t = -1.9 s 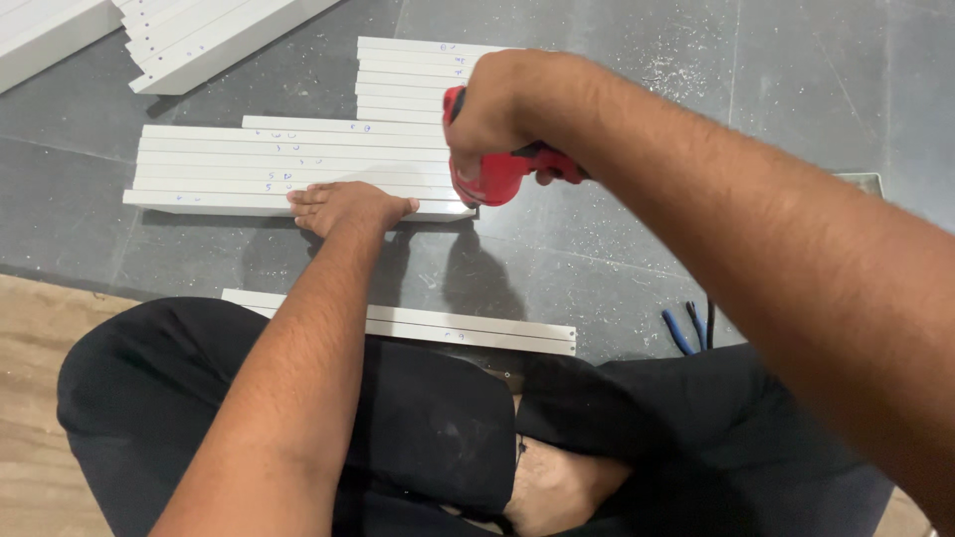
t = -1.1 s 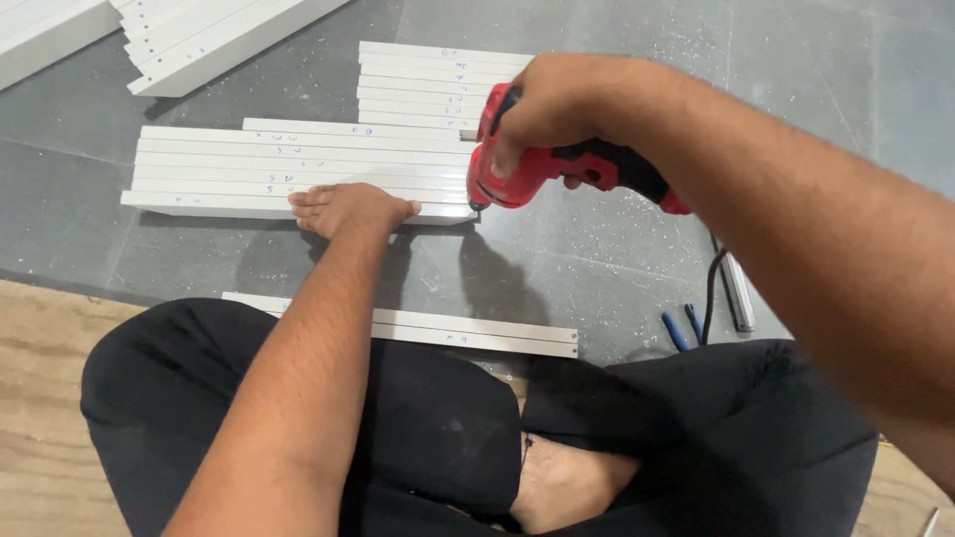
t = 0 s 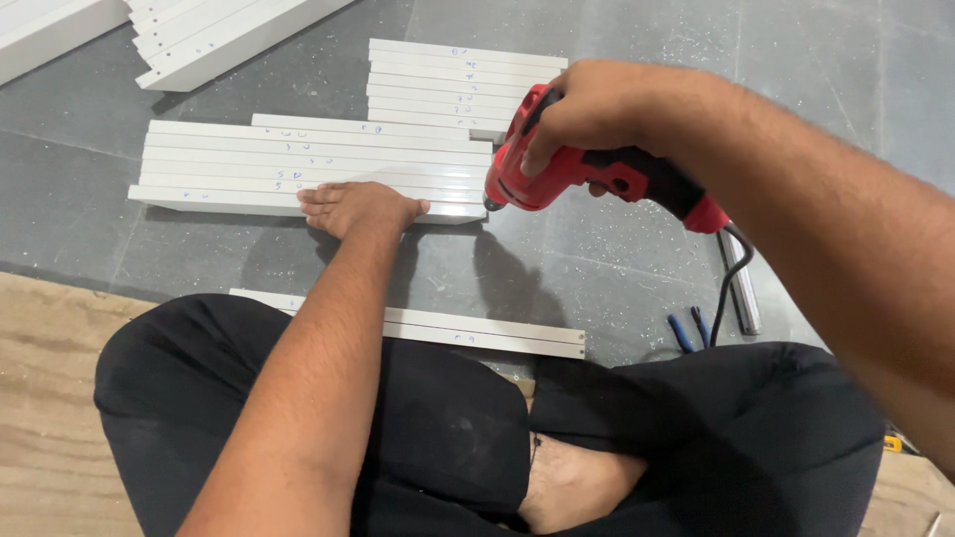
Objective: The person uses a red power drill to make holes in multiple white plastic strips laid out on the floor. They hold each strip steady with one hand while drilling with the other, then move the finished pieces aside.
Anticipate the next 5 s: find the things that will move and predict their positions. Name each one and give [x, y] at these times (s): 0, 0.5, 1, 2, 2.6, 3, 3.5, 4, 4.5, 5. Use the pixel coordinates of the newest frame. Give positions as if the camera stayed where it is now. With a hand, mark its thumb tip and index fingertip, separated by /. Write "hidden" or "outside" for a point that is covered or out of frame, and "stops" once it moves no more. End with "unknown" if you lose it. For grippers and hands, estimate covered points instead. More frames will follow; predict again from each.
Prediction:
red power drill: [567, 163] [565, 162] [553, 161] [556, 158] [530, 162] [529, 162] [548, 155] [548, 162] stops
right hand: [543, 177]/[551, 136] [539, 174]/[544, 136] [522, 173]/[538, 146] [534, 173]/[554, 139] [499, 175]/[528, 150] [501, 175]/[528, 150] [521, 169]/[541, 139] [521, 178]/[544, 143] [519, 177]/[541, 142] [516, 179]/[535, 147]

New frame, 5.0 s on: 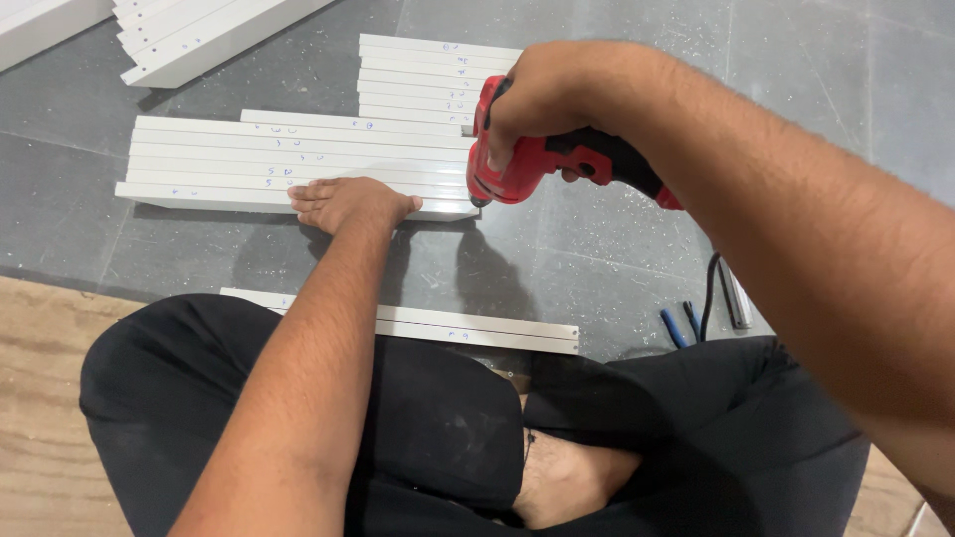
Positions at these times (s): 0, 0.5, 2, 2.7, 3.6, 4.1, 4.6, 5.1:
red power drill: [537, 154] [525, 166] [506, 172] [504, 180] [492, 181] [481, 179] [479, 177] [494, 180]
right hand: [511, 172]/[530, 139] [503, 176]/[528, 152] [496, 174]/[517, 163] [500, 192]/[509, 165] [481, 193]/[490, 162] [468, 184]/[465, 160] [467, 184]/[471, 158] [484, 191]/[494, 163]

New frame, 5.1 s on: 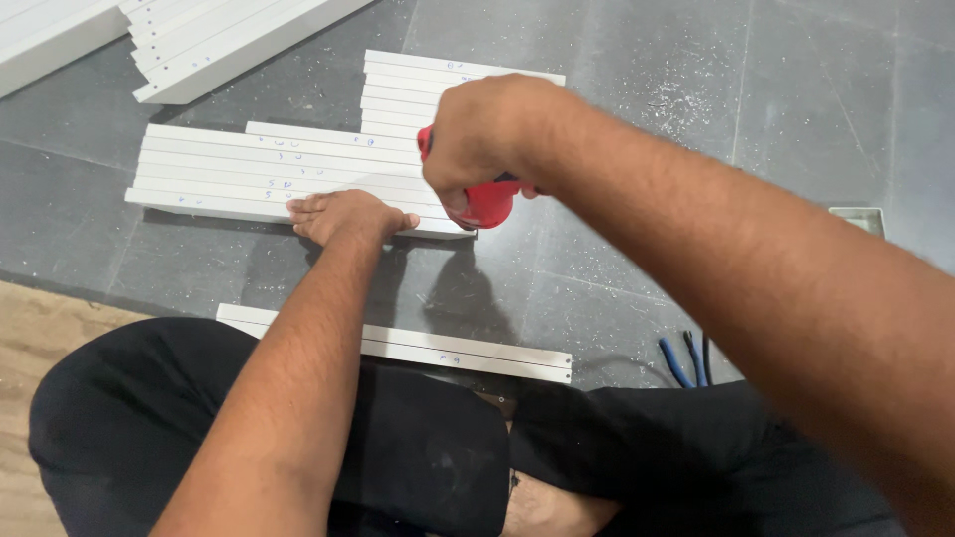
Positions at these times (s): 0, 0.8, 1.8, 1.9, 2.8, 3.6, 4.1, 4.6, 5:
red power drill: [489, 197] [530, 191] [665, 240] [650, 222] [606, 249] [606, 251] [602, 220] [541, 208] [542, 203]
white plastic strip: [300, 210] [295, 210] [291, 204] [291, 204] [291, 204] [291, 204] [287, 211] [274, 215] [277, 216]
left hand: [417, 221]/[327, 202] [416, 221]/[314, 198] [420, 217]/[353, 175] [439, 220]/[399, 194] [456, 225]/[437, 227] [457, 223]/[442, 226] [413, 158]/[368, 122] [416, 166]/[375, 129] [418, 168]/[378, 130]
right hand: [477, 208]/[491, 178] [509, 205]/[525, 175] [696, 248]/[658, 230] [680, 231]/[643, 218] [640, 252]/[608, 252] [635, 252]/[604, 256] [597, 237]/[608, 188] [515, 225]/[520, 173] [514, 220]/[525, 175]

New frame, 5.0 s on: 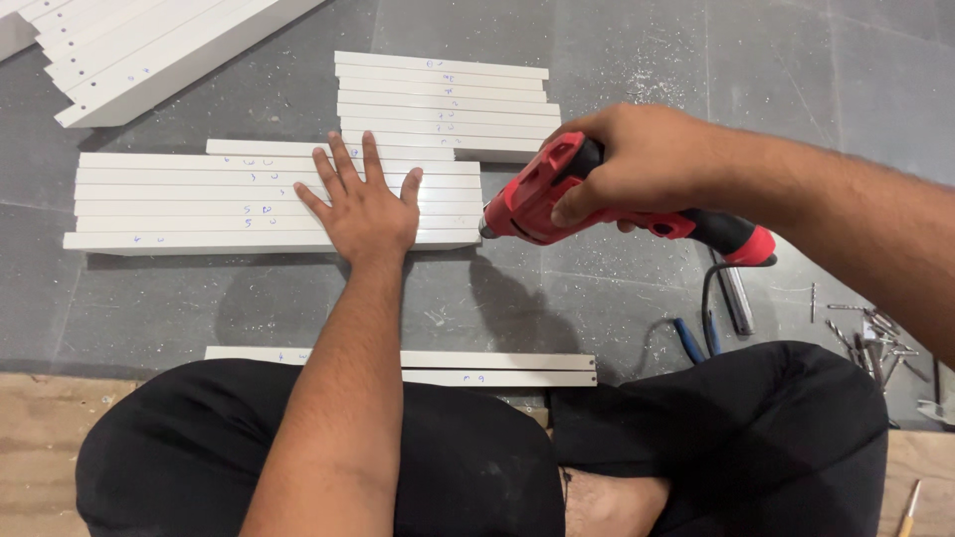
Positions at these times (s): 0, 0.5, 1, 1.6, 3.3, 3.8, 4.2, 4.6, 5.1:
red power drill: [582, 201] [588, 208] [543, 194] [480, 204] [466, 198] [450, 199] [442, 196] [442, 193] [465, 200]
left hand: [415, 174]/[366, 137] [416, 174]/[364, 135] [418, 175]/[365, 138] [409, 178]/[362, 135] [433, 262]/[363, 142] [438, 247]/[357, 137] stops
right hand: [561, 221]/[555, 174] [535, 207]/[549, 187] [499, 209]/[510, 189] [496, 196]/[501, 196] [424, 156]/[371, 138] [447, 169]/[359, 136] [380, 135]/[325, 130] [412, 126]/[346, 124] [416, 228]/[397, 180]

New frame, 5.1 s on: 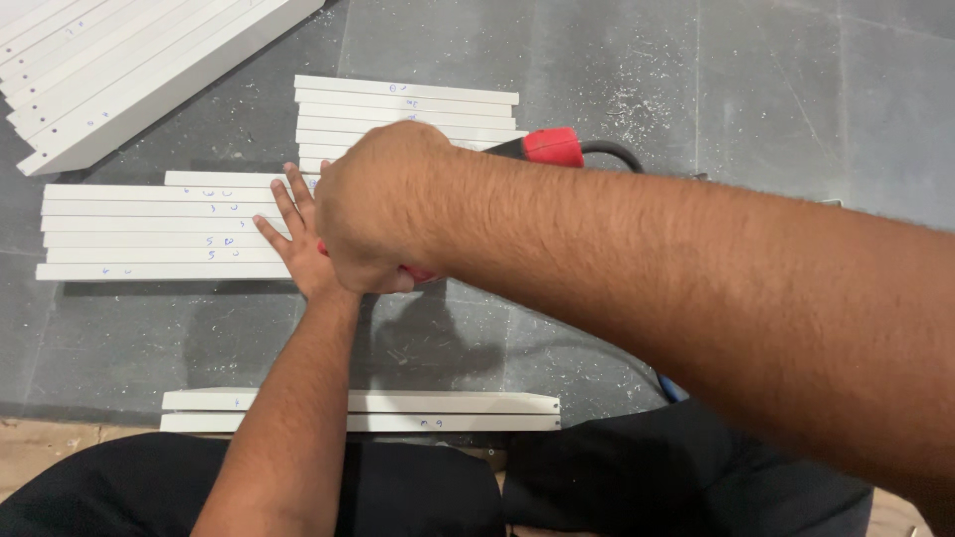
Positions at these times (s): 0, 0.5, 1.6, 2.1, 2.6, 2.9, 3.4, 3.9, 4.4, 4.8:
red power drill: [433, 227] [446, 228] [461, 259] [463, 259] [440, 243] [570, 164] [612, 267] [607, 245] [601, 244] [601, 235]
white plastic strip: [236, 272] [239, 272] [234, 275] [234, 269] [231, 266] [234, 264] [254, 262] [240, 246] [313, 365] [302, 377]
small metal bracket: hidden hidden hidden hidden hidden [458, 241] [458, 241] [458, 241] [458, 241] [454, 220]
left hand: [413, 274]/[323, 162] [394, 233]/[326, 164] [394, 233]/[318, 163] [378, 214]/[317, 163] [377, 199]/[321, 160] [378, 200]/[326, 159] [415, 247]/[396, 223] [377, 264]/[375, 240] [468, 374]/[457, 350] [454, 243]/[442, 211]
right hand: [378, 257]/[364, 205] [425, 273]/[408, 235] [465, 275]/[444, 243] [460, 276]/[456, 248] [459, 280]/[430, 221] [549, 217]/[538, 123] [638, 284]/[624, 249] [630, 259]/[612, 241] [619, 254]/[605, 232] [624, 249]/[608, 230]

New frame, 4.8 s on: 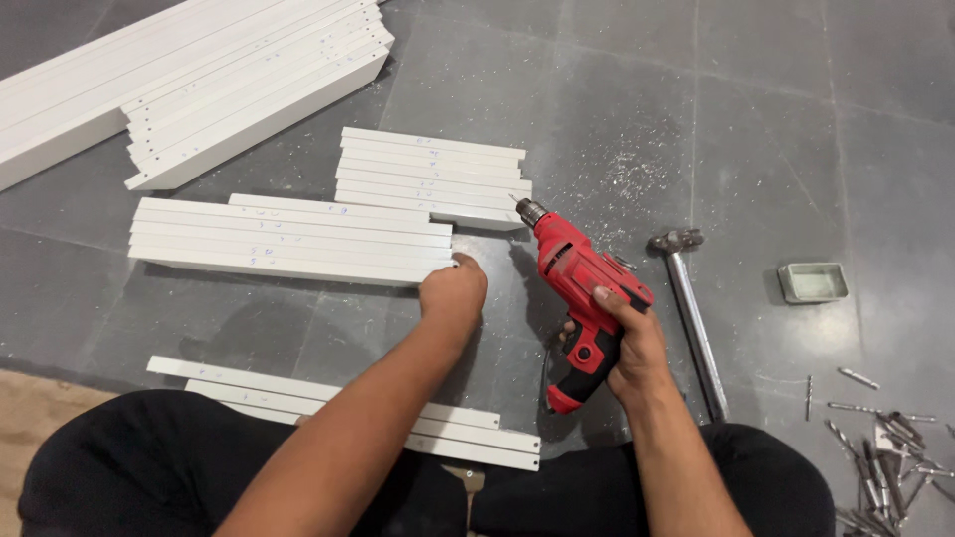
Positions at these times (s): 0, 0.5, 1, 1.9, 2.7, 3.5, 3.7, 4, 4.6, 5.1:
red power drill: [582, 280] [603, 270] [576, 292] [491, 274] [491, 274] [480, 276] stops
white plastic strip: [288, 264] [288, 264] [288, 264] [288, 264] [272, 286] [270, 287] [271, 286] [270, 287] [276, 283] [283, 286]
small metal bracket: [455, 263] [571, 317] stops
left hand: [463, 288]/[455, 259] [513, 289]/[511, 276] [459, 295]/[414, 268] [435, 283]/[341, 244] [443, 287]/[343, 252] [446, 287]/[343, 254] [445, 289]/[343, 254] [443, 289]/[344, 254] [418, 283]/[307, 261] [409, 289]/[303, 261]
right hand: [600, 293]/[593, 278] [620, 283]/[606, 268] [590, 302]/[586, 287] [476, 295]/[477, 231] [466, 282]/[473, 238] [452, 283]/[462, 245] [453, 282]/[462, 245] [454, 280]/[464, 241] [436, 284]/[462, 259] [438, 283]/[466, 254]

